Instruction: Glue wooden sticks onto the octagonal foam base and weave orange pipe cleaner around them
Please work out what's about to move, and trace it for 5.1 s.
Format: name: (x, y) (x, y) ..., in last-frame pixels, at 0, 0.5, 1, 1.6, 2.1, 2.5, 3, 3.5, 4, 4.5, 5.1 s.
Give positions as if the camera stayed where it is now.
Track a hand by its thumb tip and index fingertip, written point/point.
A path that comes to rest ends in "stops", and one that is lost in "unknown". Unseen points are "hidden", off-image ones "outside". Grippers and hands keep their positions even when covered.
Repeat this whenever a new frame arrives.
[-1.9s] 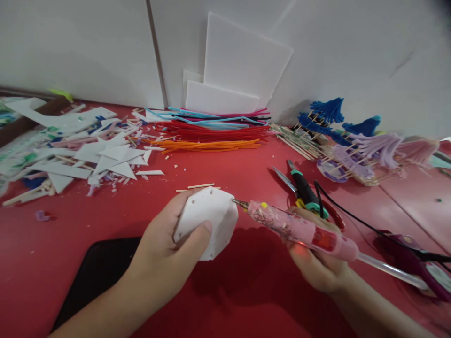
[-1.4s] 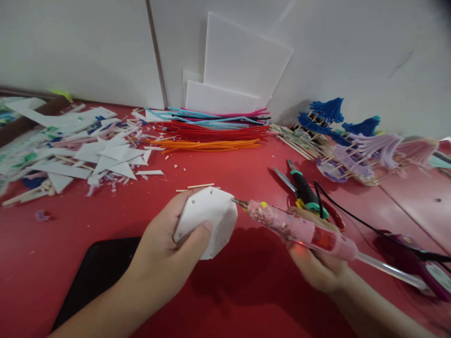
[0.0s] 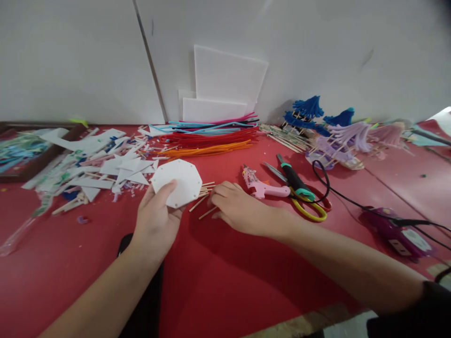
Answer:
white octagonal foam base: (177, 183) (210, 206) (217, 217) (218, 220) (218, 220) (217, 220) (218, 223) (224, 229) (225, 229) (225, 230) (226, 234)
pink hot glue gun: (261, 187) (261, 187) (261, 187) (261, 187) (261, 187) (261, 187) (261, 187) (261, 187) (261, 187) (261, 187) (278, 208)
short wooden stick: (209, 212) (258, 184) (259, 191) (253, 198) (250, 204) (248, 205) (242, 204) (232, 210) (232, 209) (227, 205) (227, 205)
left hand: (180, 179)/(173, 168) (214, 198)/(208, 178) (223, 209)/(222, 194) (226, 211)/(226, 198) (225, 211)/(225, 197) (224, 212)/(223, 196) (220, 208)/(216, 190) (222, 235)/(232, 218) (224, 235)/(230, 230) (227, 245)/(233, 223) (227, 253)/(230, 225)
right hand: (217, 212)/(214, 212) (251, 206)/(245, 193) (259, 193)/(257, 179) (254, 201)/(260, 191) (251, 208)/(255, 203) (250, 208)/(251, 206) (243, 205)/(243, 203) (239, 209)/(235, 209) (240, 207)/(235, 208) (268, 192)/(258, 172) (286, 212)/(279, 211)

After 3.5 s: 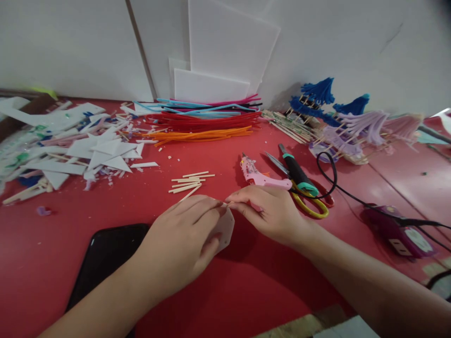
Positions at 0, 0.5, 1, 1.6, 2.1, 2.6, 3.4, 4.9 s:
pink hot glue gun: (259, 177) (259, 177) (259, 177) (279, 203) (271, 199) (269, 198) (269, 199) (283, 221)
short wooden stick: (225, 204) (226, 203) (220, 199) (220, 199) (220, 199) (220, 199) (220, 199) (221, 184)
left hand: (212, 233)/(226, 213) (215, 234)/(222, 226) (218, 244)/(226, 219) (218, 253)/(222, 221) (206, 252)/(219, 219) (208, 250)/(221, 217) (208, 251)/(221, 218) (210, 240)/(207, 187)
right hand: (234, 204)/(229, 204) (235, 202)/(230, 203) (268, 186)/(258, 162) (287, 209)/(279, 208) (282, 207)/(286, 209) (281, 206)/(290, 207) (282, 206)/(290, 206) (288, 214)/(275, 206)

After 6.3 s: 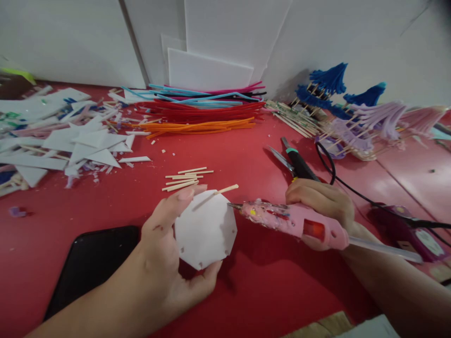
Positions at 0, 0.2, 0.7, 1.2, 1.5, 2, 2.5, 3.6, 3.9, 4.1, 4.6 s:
white octagonal foam base: (206, 229) (206, 230) (205, 229) (213, 242) (215, 242) (213, 247) stops
pink hot glue gun: (296, 223) (296, 221) (296, 218) (272, 191) (259, 181) stops
short wooden stick: (228, 189) (228, 189) (230, 191) (240, 205) (227, 204) (221, 206) stops
short wooden stick: hidden hidden hidden hidden hidden hidden (191, 168) (237, 212) stops
left hand: (212, 250)/(211, 193) (210, 250)/(209, 195) (209, 250)/(207, 197) (213, 265)/(217, 210) (214, 264)/(219, 214) (216, 257)/(211, 208) (215, 254)/(213, 207) (218, 251)/(204, 203) (220, 256)/(213, 207) stops
right hand: (292, 209)/(291, 213) (294, 212)/(294, 214) (296, 214)/(291, 212) (281, 196)/(271, 184) (287, 177)/(267, 168) (195, 174)/(191, 181) (202, 166)/(198, 171) (241, 214)/(235, 212) (242, 216)/(235, 214) (240, 217)/(233, 214) (238, 218)/(232, 214)

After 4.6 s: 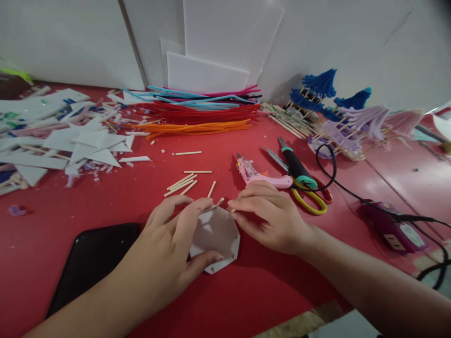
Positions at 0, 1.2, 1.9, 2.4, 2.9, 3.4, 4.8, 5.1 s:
left hand: (217, 251)/(212, 206) (219, 252)/(216, 210) (218, 254)/(215, 220) (212, 249)/(221, 223) (213, 248)/(221, 223) (220, 270)/(222, 224) stops
right hand: (236, 213)/(230, 209) (234, 212)/(228, 208) (238, 215)/(230, 207) (241, 214)/(235, 219) (239, 215)/(232, 218) (280, 188)/(262, 167) (233, 212)/(231, 209) (243, 211)/(231, 209)

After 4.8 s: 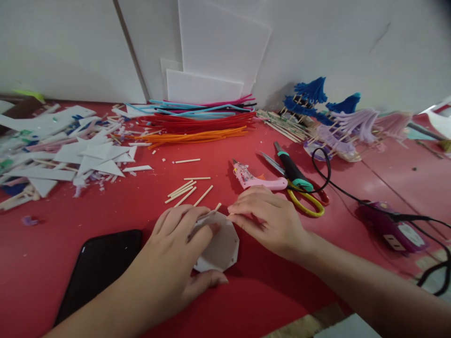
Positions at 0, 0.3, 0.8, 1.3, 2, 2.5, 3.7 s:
white octagonal foam base: (216, 242) (215, 242) (215, 243) (215, 242) (212, 239) (210, 235) (209, 231)
pink hot glue gun: (252, 180) (252, 180) (252, 180) (253, 183) (291, 197) (277, 213) hidden
short wooden stick: (218, 207) (218, 207) (218, 207) (218, 207) (218, 207) (218, 207) (209, 196)
short wooden stick: (231, 216) (231, 215) (231, 217) (225, 208) (225, 208) (225, 208) (227, 202)
left hand: (221, 270)/(220, 228) (222, 271)/(220, 228) (223, 274)/(220, 227) (224, 270)/(221, 228) (219, 264)/(218, 222) (219, 260)/(217, 217) (215, 250)/(205, 211)
right hand: (231, 216)/(229, 214) (240, 215)/(228, 213) (239, 218)/(229, 218) (272, 193)/(254, 174) (298, 205)/(286, 203) (284, 215)/(278, 217) unknown

